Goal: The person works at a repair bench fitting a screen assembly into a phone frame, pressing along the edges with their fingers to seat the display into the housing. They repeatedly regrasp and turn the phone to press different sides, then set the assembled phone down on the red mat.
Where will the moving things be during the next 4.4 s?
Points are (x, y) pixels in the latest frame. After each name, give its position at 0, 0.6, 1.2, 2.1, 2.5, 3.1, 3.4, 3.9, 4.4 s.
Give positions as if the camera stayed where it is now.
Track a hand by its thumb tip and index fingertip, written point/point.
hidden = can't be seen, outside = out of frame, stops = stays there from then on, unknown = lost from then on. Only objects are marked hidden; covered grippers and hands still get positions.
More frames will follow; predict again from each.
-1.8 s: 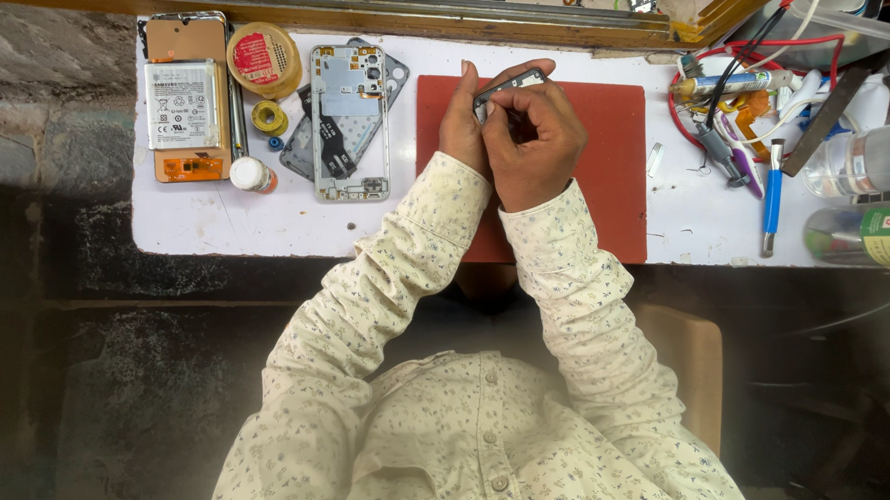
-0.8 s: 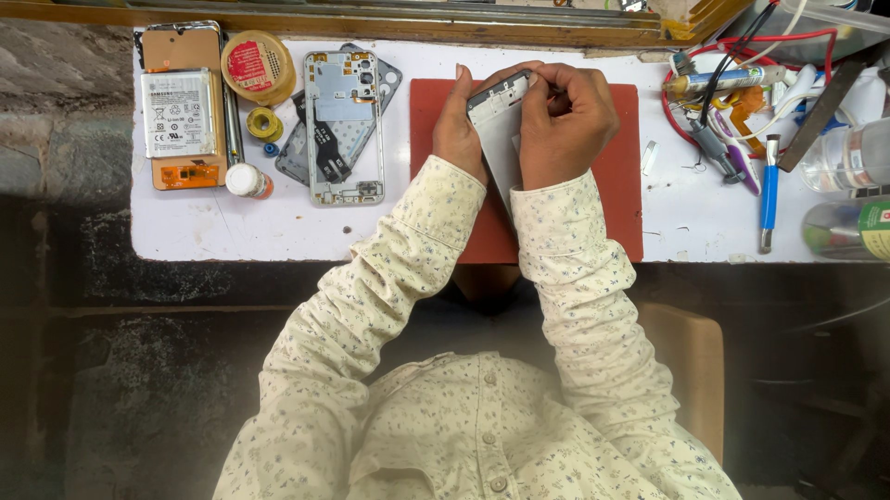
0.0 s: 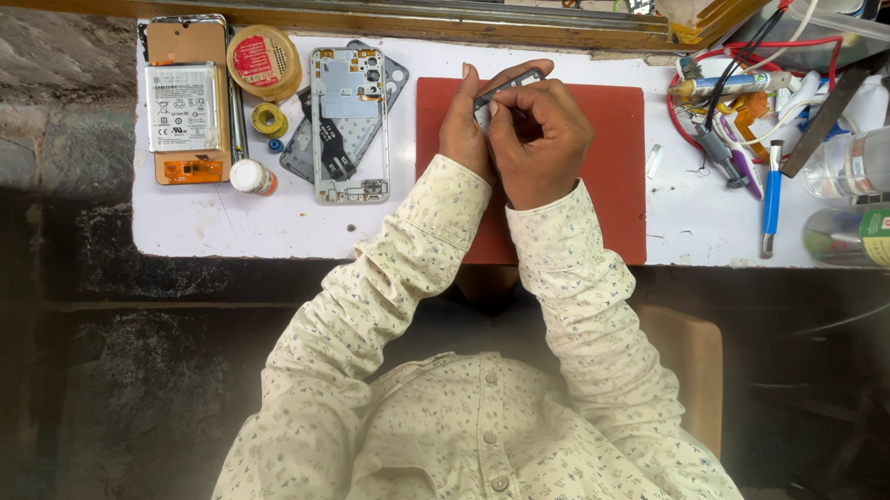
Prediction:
black-edged silver phone display frame: (515, 86) (510, 145) (521, 147) (519, 85) (521, 151) (525, 99) (531, 155) stops
left hand: (462, 65)/(542, 66) (468, 75)/(527, 75) (469, 72)/(520, 73) (462, 71)/(538, 71) (466, 71)/(527, 70) (470, 69)/(543, 73) (472, 72)/(539, 70) (470, 71)/(540, 68) (466, 65)/(533, 64)
right hand: (499, 104)/(501, 100) (532, 85)/(535, 84) (556, 77)/(555, 77) (503, 104)/(504, 96) (536, 78)/(539, 73) (509, 107)/(509, 104) (548, 82)/(548, 83) (543, 86)/(541, 82) (555, 83)/(563, 70)

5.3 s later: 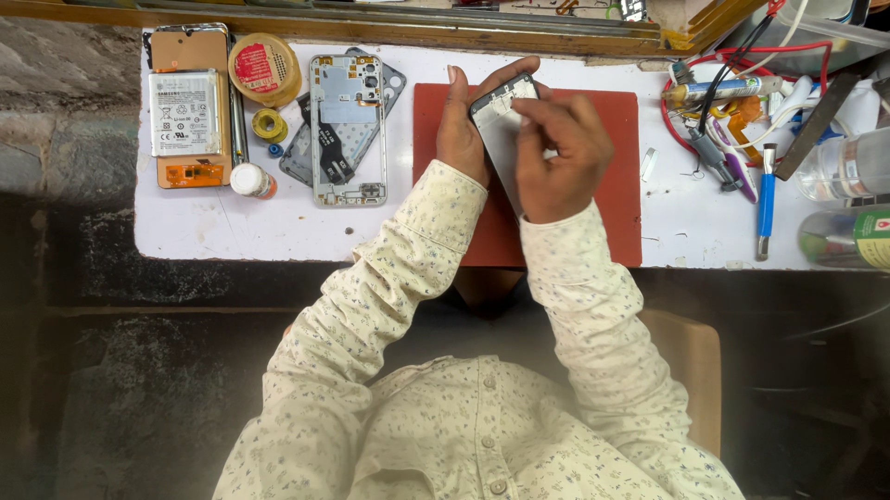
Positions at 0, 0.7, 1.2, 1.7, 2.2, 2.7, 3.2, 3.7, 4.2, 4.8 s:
black-edged silver phone display frame: (510, 150) (512, 178) (518, 175) (514, 161) (518, 157) (570, 165) (572, 182) (568, 189) (569, 189) (581, 182)
left hand: (444, 69)/(531, 64) (439, 82)/(500, 81) (442, 77)/(508, 81) (438, 69)/(520, 69) (434, 73)/(519, 74) (513, 105)/(518, 95) (527, 122)/(524, 111) (528, 123)/(519, 122) (528, 122)/(519, 121) (524, 119)/(514, 114)
right hand: (530, 116)/(526, 97) (481, 103)/(475, 95) (489, 107)/(483, 94) (516, 77)/(511, 63) (562, 94)/(561, 80) (573, 131)/(584, 120) (578, 142)/(595, 132) (566, 149)/(581, 140) (568, 152)/(581, 142) (593, 146)/(607, 135)

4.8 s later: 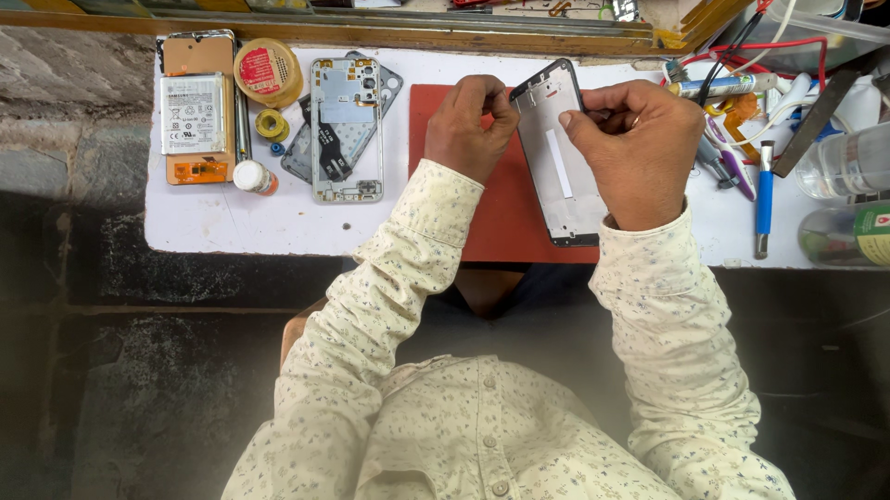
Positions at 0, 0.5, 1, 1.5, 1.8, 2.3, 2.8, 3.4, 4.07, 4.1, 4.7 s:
black-edged silver phone display frame: (562, 153) (527, 153) (504, 138) (473, 97) (469, 93) (470, 92) (467, 90) (454, 104) (454, 112) (453, 112) (462, 76)
left hand: (507, 96)/(497, 91) (447, 66)/(516, 67) (430, 56)/(500, 50) (421, 64)/(486, 55) (419, 63)/(486, 55) (416, 62)/(485, 60) (413, 56)/(484, 54) (416, 57)/(485, 53) (413, 55)/(482, 49) (413, 55)/(482, 49) (394, 52)/(478, 48)
right hand: (571, 116)/(584, 104) (556, 120)/(561, 100) (530, 96)/(534, 73) (463, 104)/(465, 98) (456, 102)/(458, 99) (450, 105)/(450, 102) (442, 113)/(442, 108) (460, 94)/(460, 91) (448, 94)/(448, 80) (447, 94)/(447, 79) (437, 86)/(438, 86)

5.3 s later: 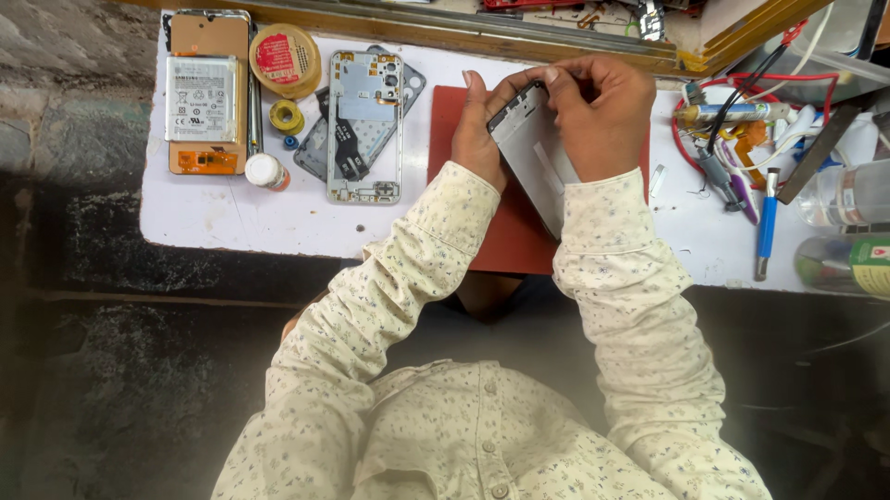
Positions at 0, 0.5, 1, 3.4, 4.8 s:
black-edged silver phone display frame: (540, 156) (517, 139) (518, 172) (562, 168) (581, 178)
left hand: (463, 69)/(544, 72) (449, 69)/(545, 70) (438, 70)/(537, 70) (516, 108)/(553, 81) (544, 118)/(540, 108)
right hand: (538, 82)/(534, 83) (533, 102)/(526, 85) (503, 109)/(496, 97) (683, 411)/(659, 439) (605, 201)/(618, 191)

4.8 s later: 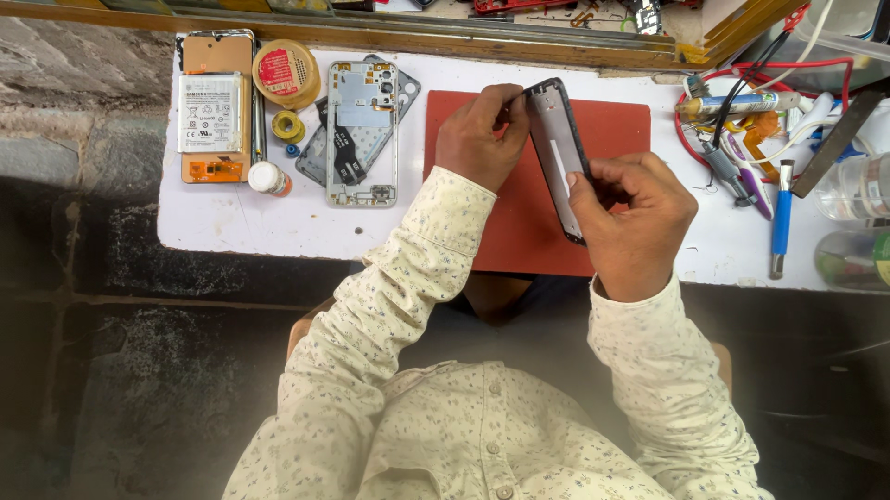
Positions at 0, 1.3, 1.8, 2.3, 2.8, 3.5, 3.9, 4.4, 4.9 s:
black-edged silver phone display frame: (558, 158) (562, 163) (578, 160) (610, 158) (606, 157) (551, 164) (541, 162) (517, 104) (518, 103)
left hand: (523, 102)/(518, 93) (521, 111)/(506, 107) (512, 108)/(495, 108) (499, 105)/(484, 105) (512, 94)/(512, 86) (484, 70)/(558, 66) (448, 64)/(547, 62) (437, 70)/(542, 67) (436, 71)/(545, 68)
right hand: (578, 178)/(590, 168) (577, 183)/(586, 173) (592, 177)/(605, 170) (630, 172)/(642, 171) (644, 175)/(651, 157) (590, 166)/(586, 154) (565, 132)/(562, 111) (498, 127)/(499, 117) (501, 122)/(503, 115)

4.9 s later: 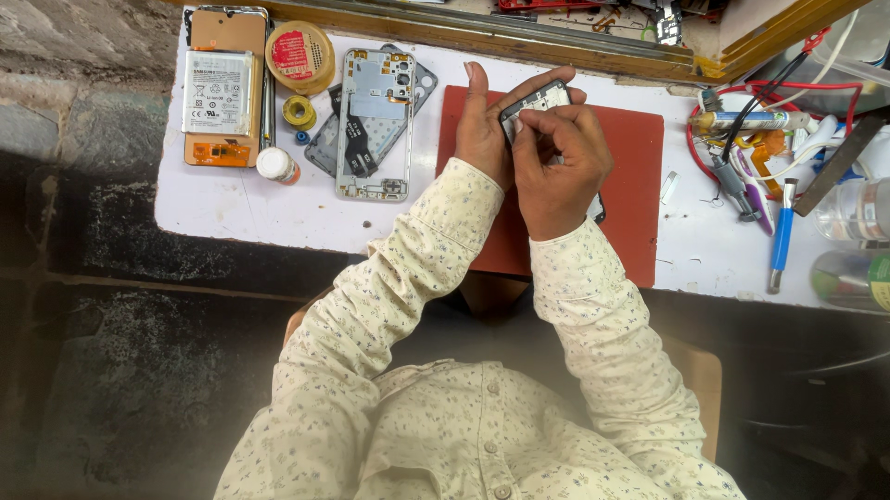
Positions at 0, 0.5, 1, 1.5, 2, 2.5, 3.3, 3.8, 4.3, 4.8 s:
black-edged silver phone display frame: (537, 106) (535, 103) (537, 106) (535, 103) (524, 135) (545, 151) (536, 150) stops
left hand: (458, 68)/(565, 72) (455, 66)/(567, 72) (459, 69)/(571, 80) (463, 69)/(570, 78) (468, 67)/(567, 73) (535, 112)/(558, 64) (530, 127)/(564, 65) (527, 131)/(561, 66) (527, 134)/(562, 69) (530, 143)/(553, 79)
right hand: (521, 123)/(525, 116) (515, 124)/(517, 121) (518, 126)/(518, 121) (523, 117)/(525, 114) (548, 103)/(550, 98) (567, 92)/(570, 89) (557, 95)/(560, 91) (568, 87)/(569, 85) (576, 84)/(574, 84) (561, 104)/(566, 100)

